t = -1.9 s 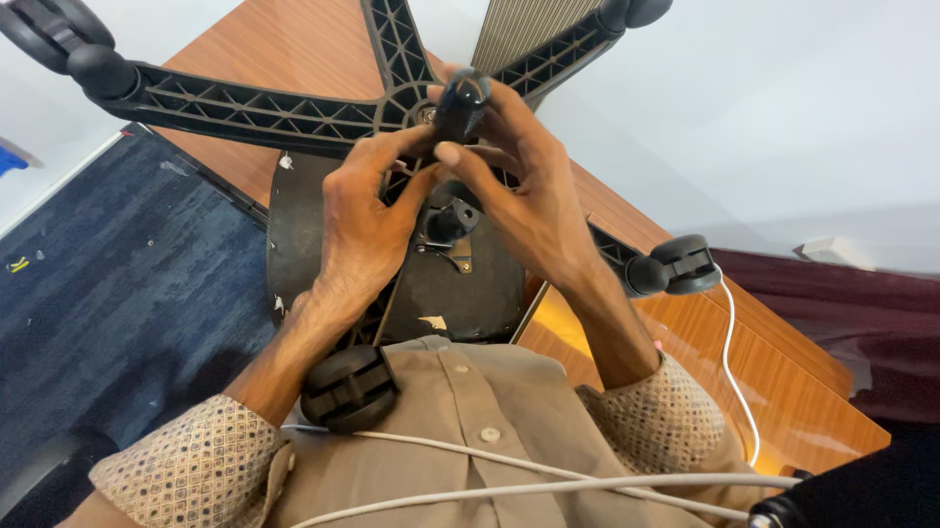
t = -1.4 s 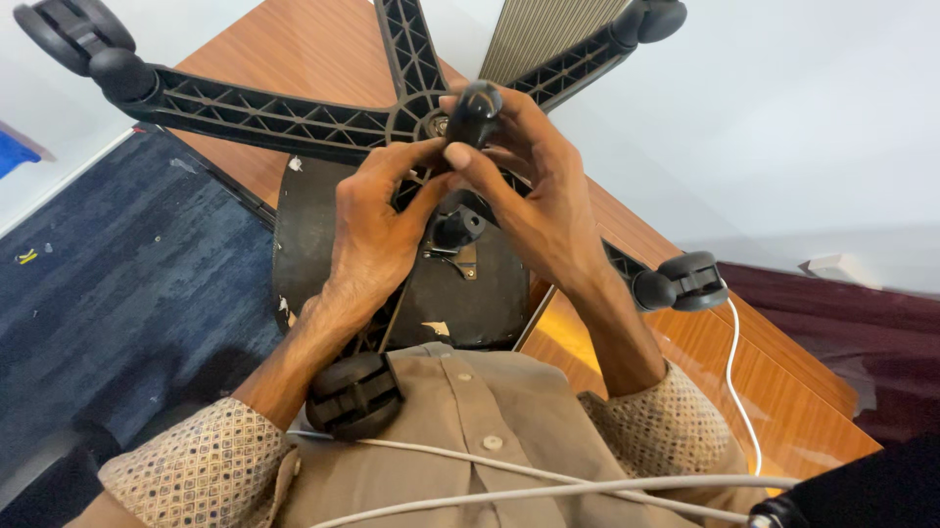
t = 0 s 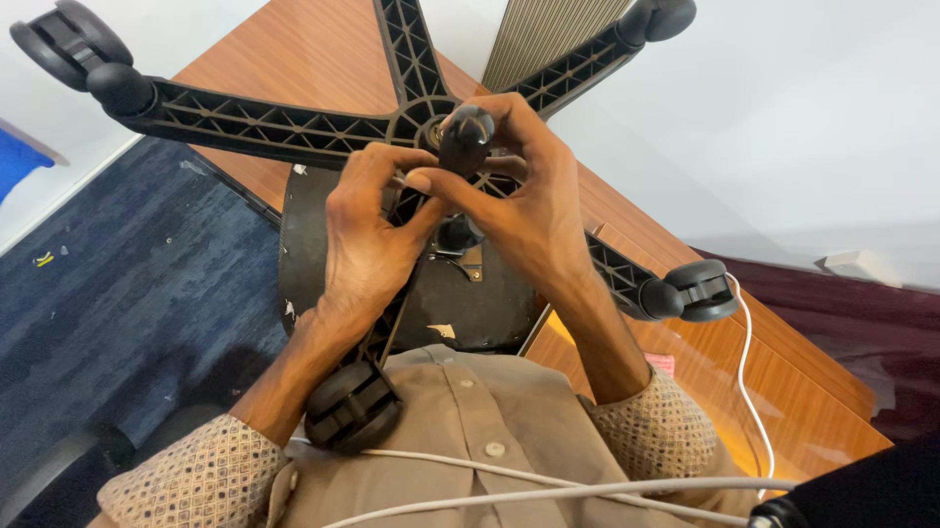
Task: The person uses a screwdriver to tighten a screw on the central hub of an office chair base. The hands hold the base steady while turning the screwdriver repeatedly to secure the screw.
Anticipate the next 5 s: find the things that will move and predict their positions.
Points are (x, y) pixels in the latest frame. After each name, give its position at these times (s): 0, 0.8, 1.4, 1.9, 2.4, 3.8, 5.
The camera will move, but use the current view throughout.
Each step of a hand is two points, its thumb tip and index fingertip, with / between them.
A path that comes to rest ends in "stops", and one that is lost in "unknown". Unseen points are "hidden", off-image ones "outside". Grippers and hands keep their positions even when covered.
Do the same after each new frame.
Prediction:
black-handled screwdriver: (460, 155) (451, 147) (460, 156) (455, 157) (523, 150) (529, 172) (490, 191)
black five-legged chair base with casters: (435, 136) (435, 136) (435, 136) (435, 136) (438, 148) (448, 108) (447, 101)
left hand: (449, 197)/(425, 156) (456, 184)/(438, 132) (463, 198)/(441, 146) (465, 205)/(440, 128) (408, 256)/(405, 199) (440, 228)/(446, 200) (473, 236)/(480, 220)
right hand: (418, 176)/(446, 126) (448, 181)/(457, 103) (437, 178)/(456, 107) (443, 180)/(458, 106) (521, 158)/(557, 99) (538, 165)/(556, 119) (469, 212)/(496, 153)

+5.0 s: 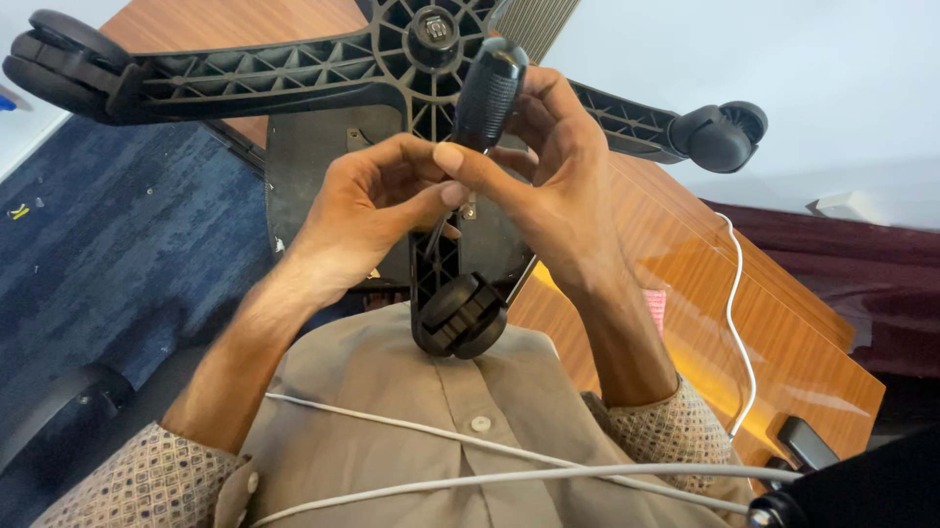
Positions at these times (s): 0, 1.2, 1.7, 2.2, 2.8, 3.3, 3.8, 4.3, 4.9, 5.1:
black-handled screwdriver: (474, 135) (475, 144) (482, 141) (490, 132) (478, 127) (480, 115) (488, 119) (485, 122) (488, 126) (504, 136)
left hand: (455, 188)/(464, 170) (443, 183)/(474, 189) (456, 192)/(477, 189) (467, 186)/(467, 164) (469, 187)/(470, 155) (454, 160)/(487, 151) (456, 155)/(496, 169) (453, 156)/(493, 167) (452, 155)/(468, 148) (472, 199)/(473, 167)
right hand: (449, 159)/(481, 87) (447, 160)/(455, 72) (444, 161)/(463, 97) (452, 149)/(481, 78) (447, 149)/(473, 80) (466, 126)/(473, 51) (478, 133)/(489, 51) (477, 145)/(487, 62) (463, 151)/(485, 85) (467, 159)/(496, 111)

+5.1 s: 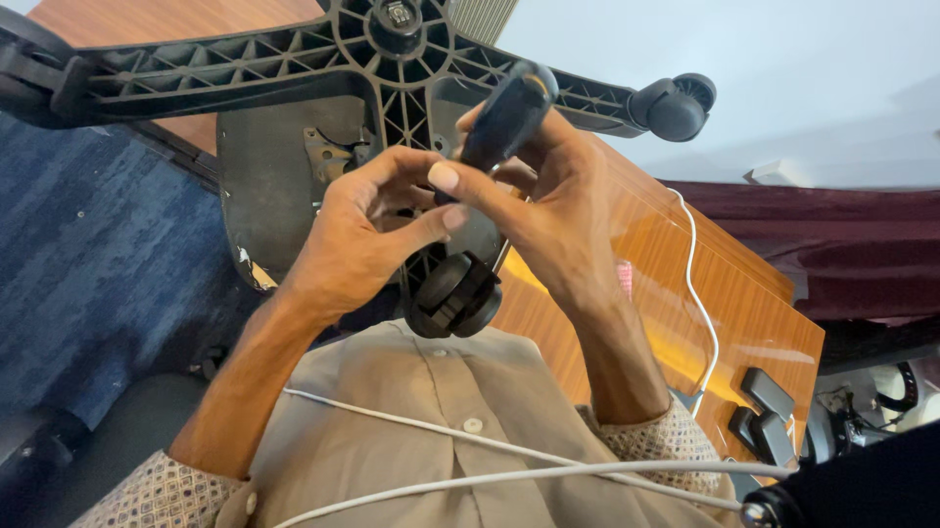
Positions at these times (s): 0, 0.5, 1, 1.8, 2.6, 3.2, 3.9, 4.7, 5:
black-handled screwdriver: (479, 150) (481, 159) (480, 151) (462, 140) (450, 135) (437, 132) (460, 136) (439, 132) (456, 140)
left hand: (452, 214)/(450, 180) (456, 218)/(453, 188) (456, 213)/(455, 179) (434, 197)/(456, 174) (426, 187)/(452, 175) (411, 177)/(450, 177) (437, 209)/(440, 172) (409, 170)/(453, 190) (432, 194)/(452, 190)
right hand: (446, 176)/(470, 126) (448, 182)/(467, 133) (448, 173)/(466, 113) (445, 164)/(454, 90) (420, 153)/(417, 82) (451, 150)/(440, 89) (434, 153)/(452, 109) (456, 151)/(439, 93) (433, 158)/(442, 102)

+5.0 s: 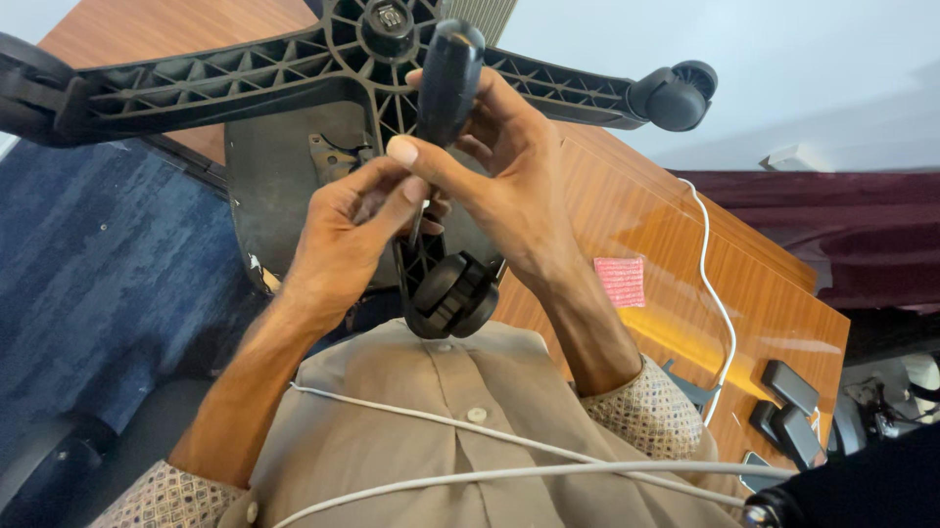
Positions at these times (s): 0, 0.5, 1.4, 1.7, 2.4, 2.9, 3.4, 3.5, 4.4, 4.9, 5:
black-handled screwdriver: (436, 128) (434, 129) (444, 106) (439, 119) (433, 115) (442, 118) (445, 116) (432, 116) (440, 120) stops
left hand: (415, 185)/(438, 181) (425, 193)/(434, 175) (434, 173)/(458, 158) (437, 194)/(433, 162) (422, 179)/(436, 166) (430, 175)/(442, 165) (422, 172)/(440, 160) (411, 171)/(449, 171) (415, 179)/(444, 170) (415, 171)/(454, 166) (430, 175)/(446, 147)
right hand: (409, 146)/(417, 88) (402, 146)/(414, 92) (448, 114)/(451, 44) (410, 134)/(425, 64) (416, 127)/(410, 74) (417, 130)/(418, 79) (430, 134)/(416, 73) (447, 132)/(426, 86) (457, 125)/(438, 90) (444, 140)/(433, 89) (431, 131)/(429, 68)

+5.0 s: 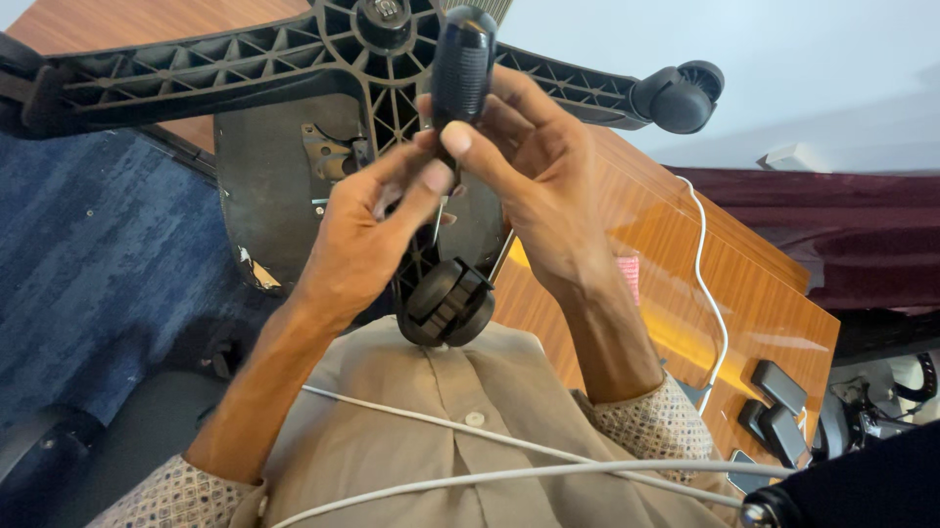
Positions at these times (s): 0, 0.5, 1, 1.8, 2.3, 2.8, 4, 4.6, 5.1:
left hand: (442, 176)/(458, 147) (462, 197)/(458, 155) (456, 200)/(443, 156) (422, 165)/(465, 171) (436, 181)/(459, 164) (447, 187)/(460, 163) (438, 181)/(471, 171) (441, 192)/(462, 171) (435, 165)/(461, 153)
right hand: (449, 133)/(447, 68) (442, 129)/(445, 65) (443, 137)/(452, 70) (467, 127)/(452, 86) (468, 132)/(466, 52) (460, 128)/(453, 64) (480, 120)/(457, 73) (476, 119)/(453, 67) (466, 129)/(452, 72)

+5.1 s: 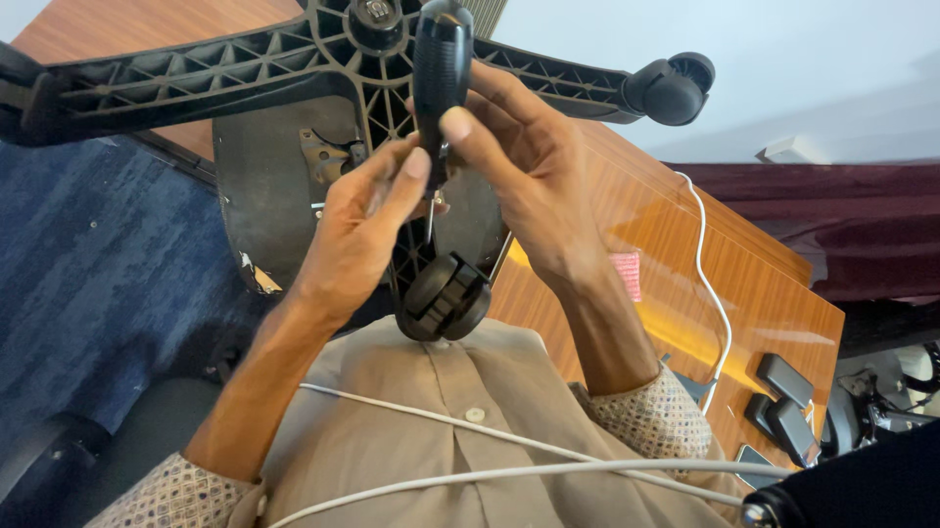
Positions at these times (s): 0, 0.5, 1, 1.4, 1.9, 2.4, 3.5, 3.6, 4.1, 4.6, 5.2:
black-handled screwdriver: (436, 111) (444, 107) (448, 107) (443, 106) (444, 112) (446, 112) (420, 100) (425, 97) (441, 108) stops
left hand: (425, 161)/(452, 148) (437, 166)/(453, 143) (457, 184)/(445, 140) (432, 172)/(453, 153) (432, 171)/(452, 146) (436, 167)/(460, 144) (413, 159)/(433, 143) (418, 161)/(424, 143) (439, 185)/(438, 149) (436, 180)/(430, 144) (430, 166)/(438, 154)
right hand: (454, 122)/(438, 65) (447, 109)/(435, 53) (436, 114)/(438, 61) (455, 112)/(440, 46) (454, 106)/(440, 65) (450, 124)/(443, 66) (412, 132)/(421, 79) (406, 122)/(420, 71) (404, 129)/(415, 76) (429, 112)/(428, 51) (413, 118)/(422, 49)

